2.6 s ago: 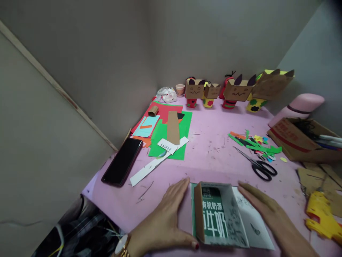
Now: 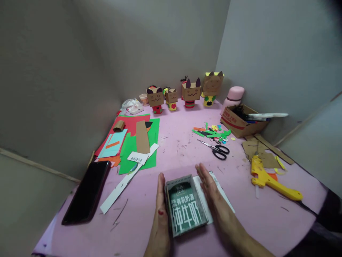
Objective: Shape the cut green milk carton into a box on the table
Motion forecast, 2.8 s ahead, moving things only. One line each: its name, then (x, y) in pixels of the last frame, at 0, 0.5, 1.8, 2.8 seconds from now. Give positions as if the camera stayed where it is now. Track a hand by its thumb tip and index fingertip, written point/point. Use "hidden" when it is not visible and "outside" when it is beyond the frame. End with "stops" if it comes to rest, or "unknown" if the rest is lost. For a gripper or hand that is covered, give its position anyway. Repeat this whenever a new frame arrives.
left hand: (163, 207)/(161, 178) (185, 224)/(171, 189) (203, 219)/(194, 186) (212, 202)/(194, 168)
right hand: (207, 184)/(199, 167) (214, 194)/(205, 177) (211, 218)/(204, 217) (212, 219)/(205, 217)

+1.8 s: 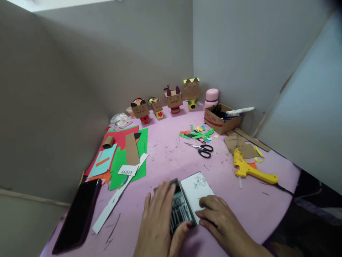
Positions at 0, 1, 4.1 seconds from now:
open rectangular cardboard frame: (174, 207) (174, 208) (174, 215)
flat green and white milk carton sheet: (185, 203) (188, 201) (189, 212)
left hand: (186, 219)/(177, 189) (196, 202)/(179, 172) (142, 208)/(151, 196)
right hand: (201, 218)/(195, 218) (203, 219)/(195, 218) (213, 196)/(210, 194)

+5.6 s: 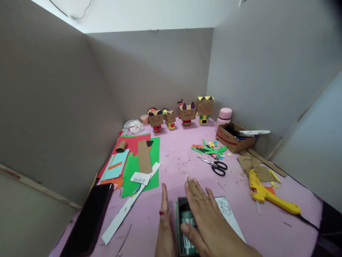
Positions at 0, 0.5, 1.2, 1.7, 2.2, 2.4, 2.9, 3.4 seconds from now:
left hand: (159, 208)/(163, 188) (162, 222)/(169, 195) (171, 214)/(177, 195) (175, 242)/(170, 194) outside/(178, 195) (194, 255)/(176, 198) (191, 248)/(177, 197) (190, 230)/(176, 198)
right hand: (179, 230)/(183, 189) (197, 200)/(194, 180) (202, 201)/(198, 188) (216, 243)/(207, 185) outside/(204, 190) (191, 244)/(190, 190) (182, 256)/(180, 199) outside/(181, 199)

